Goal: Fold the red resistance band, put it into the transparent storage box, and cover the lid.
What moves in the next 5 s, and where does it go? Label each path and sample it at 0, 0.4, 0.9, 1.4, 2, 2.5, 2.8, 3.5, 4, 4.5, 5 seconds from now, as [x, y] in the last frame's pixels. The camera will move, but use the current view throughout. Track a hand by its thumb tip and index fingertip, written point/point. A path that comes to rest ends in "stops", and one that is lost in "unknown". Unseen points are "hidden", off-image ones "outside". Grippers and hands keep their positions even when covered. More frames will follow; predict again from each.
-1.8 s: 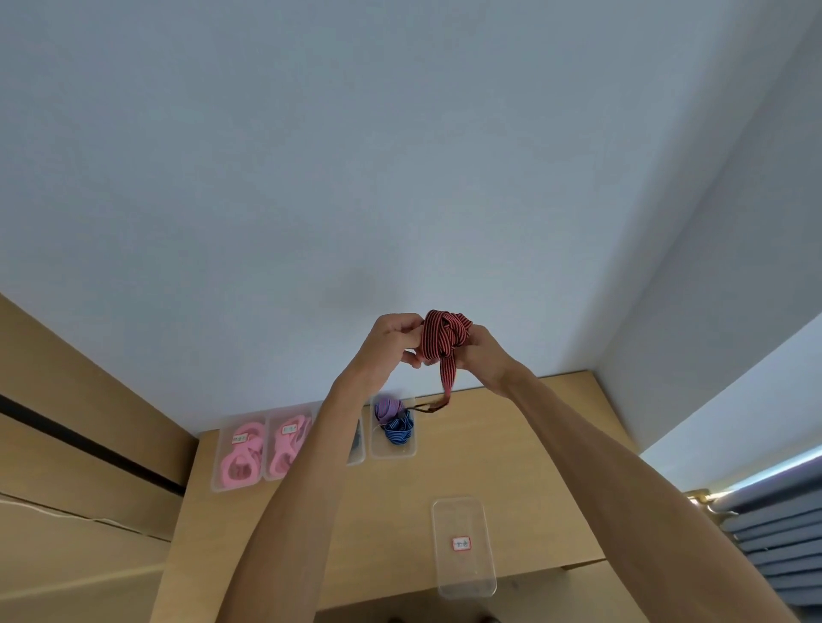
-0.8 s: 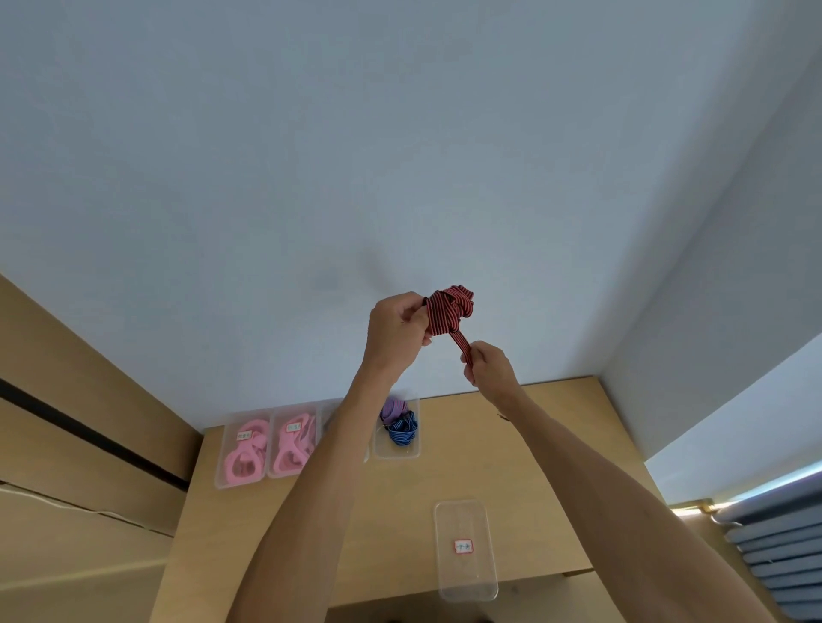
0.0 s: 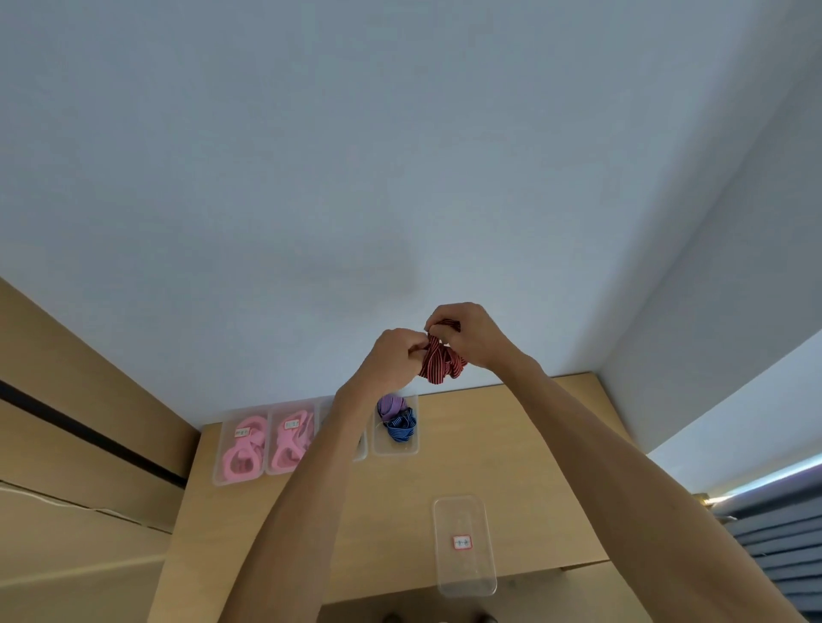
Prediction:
red striped resistance band: [442, 360] [449, 338] [412, 320] [410, 316] [396, 324] [404, 319] [406, 321] [413, 339] [425, 343] [431, 350] [423, 376]
left hand: [409, 353]/[408, 364] [420, 334]/[431, 343] [386, 329]/[394, 341] [399, 323]/[403, 329] [377, 335]/[388, 345] [383, 328]/[390, 335] [384, 331]/[390, 341] [392, 346]/[397, 356] [404, 348]/[403, 364] [415, 354]/[416, 354] [411, 378]/[403, 367]
right hand: [439, 328]/[431, 334] [461, 338]/[447, 335] [426, 350]/[421, 337] [442, 361]/[422, 339] [414, 341]/[412, 347] [420, 315]/[420, 306] [422, 317]/[416, 299] [420, 334]/[413, 334] [412, 359]/[420, 333] [426, 358]/[428, 332] [435, 364]/[427, 375]

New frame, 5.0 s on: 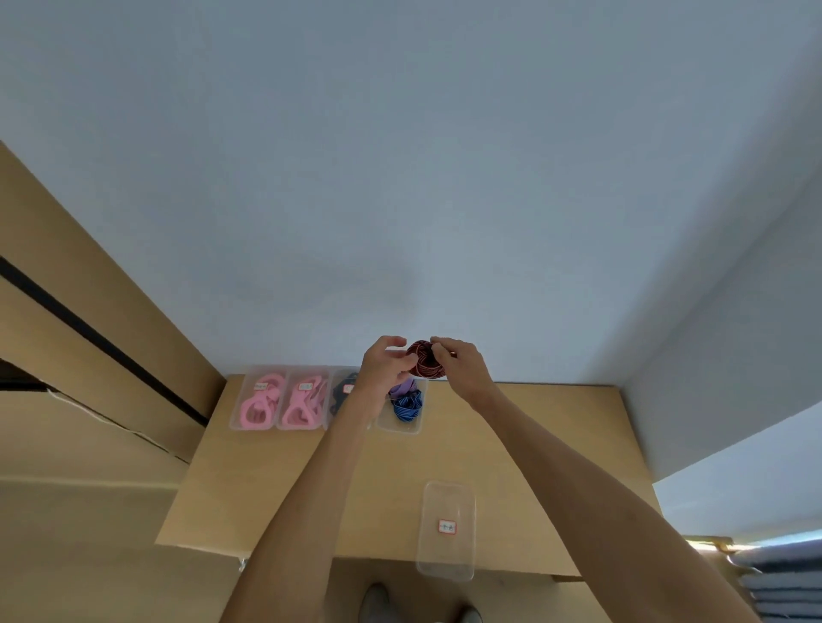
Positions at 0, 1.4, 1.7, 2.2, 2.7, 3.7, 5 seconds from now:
red striped resistance band: [425, 358] [384, 407] [391, 406] [393, 408] [399, 408] stops
blue striped resistance band: [407, 405] [399, 392] [409, 391] [412, 402] [412, 396] stops
left hand: [413, 358]/[408, 347] [382, 417]/[374, 399] [391, 419]/[389, 398] [392, 419]/[387, 396] [398, 423]/[394, 393] [409, 416]/[406, 401] [395, 412]/[396, 399]
right hand: [439, 348]/[429, 358] [400, 396]/[392, 388] [409, 409]/[403, 403] [421, 412]/[419, 405] [423, 406]/[420, 400] [425, 396]/[421, 389] [414, 394]/[419, 384]

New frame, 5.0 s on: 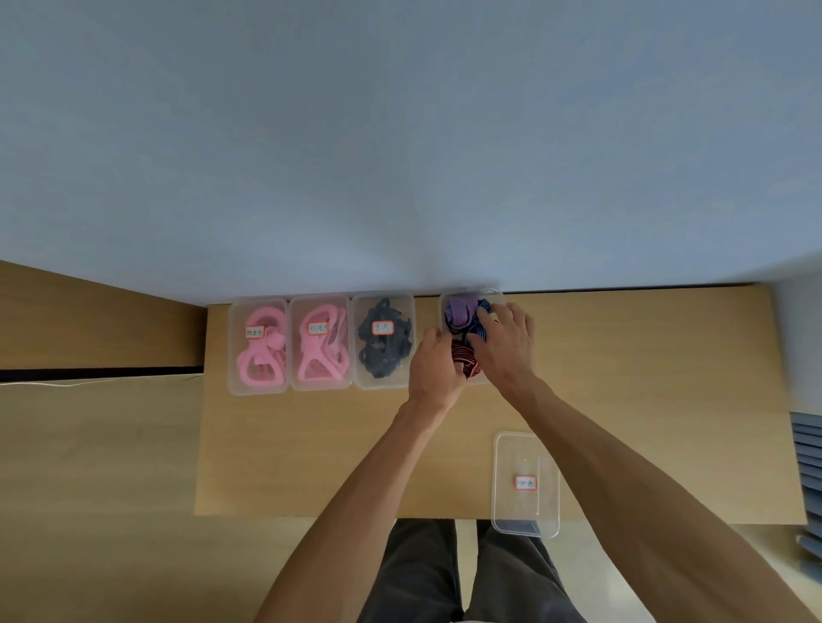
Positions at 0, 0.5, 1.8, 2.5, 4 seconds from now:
red striped resistance band: [465, 358] [457, 356] [459, 364] [460, 393] [460, 393]
transparent lid with label: [525, 484] [525, 484] [525, 484] [527, 487] [464, 337]
blue striped resistance band: [478, 324] [475, 347] stops
left hand: [454, 364]/[453, 342] [449, 359]/[436, 322] [449, 372]/[447, 352] [499, 468]/[491, 459] [422, 335]/[429, 334]
right hand: [478, 333]/[482, 314] [505, 348]/[497, 352] [493, 369]/[490, 324] [563, 480]/[565, 471] [492, 327]/[496, 312]

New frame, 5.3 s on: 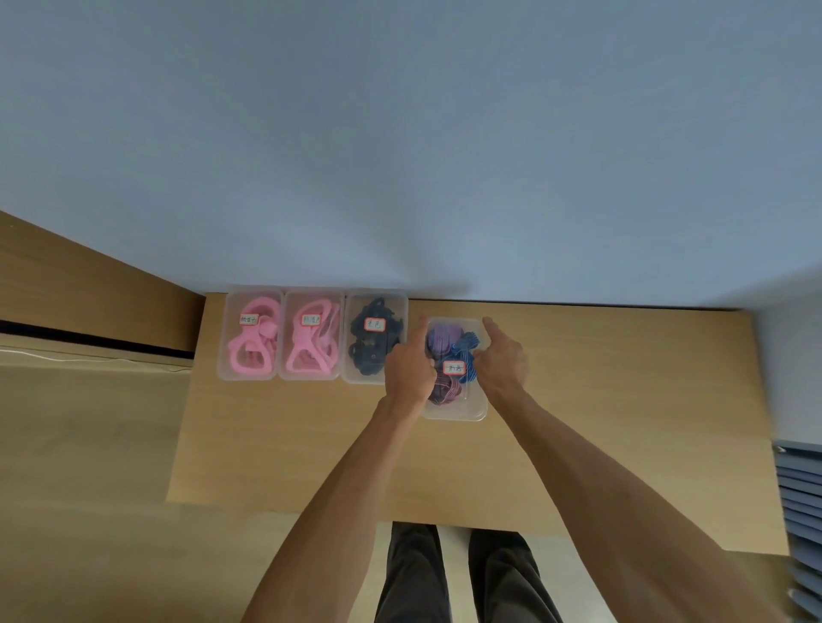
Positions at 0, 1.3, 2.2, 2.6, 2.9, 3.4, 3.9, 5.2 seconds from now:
transparent storage box: [455, 370] [456, 371] [450, 373] [448, 371] [449, 373] [451, 377] [455, 376] [435, 343]
transparent lid with label: [455, 367] [457, 371] [449, 374] [448, 371] [449, 373] [451, 376] [455, 374] [433, 339]
left hand: [425, 359]/[422, 314] [419, 403]/[421, 415] [418, 376]/[417, 394] [422, 375]/[420, 384] [407, 398]/[417, 404] [409, 379]/[413, 386] [415, 359]/[421, 363] [384, 351]/[330, 311]
right hand: [482, 351]/[486, 319] [484, 411]/[478, 407] [467, 391]/[477, 358] [440, 398]/[471, 362] [441, 399]/[470, 366] [444, 401]/[472, 370] [487, 367]/[487, 349] [429, 362]/[455, 311]

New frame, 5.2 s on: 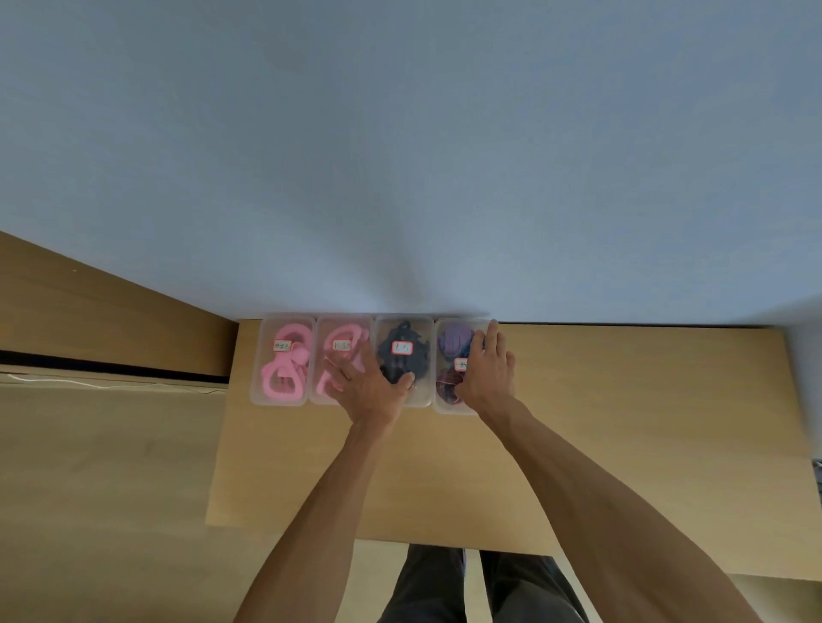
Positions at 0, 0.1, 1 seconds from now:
left hand: [413, 375]/[360, 337] [414, 373]/[353, 339] [357, 391]/[341, 364]
right hand: [458, 385]/[482, 334] [456, 383]/[479, 332] [439, 398]/[446, 365]

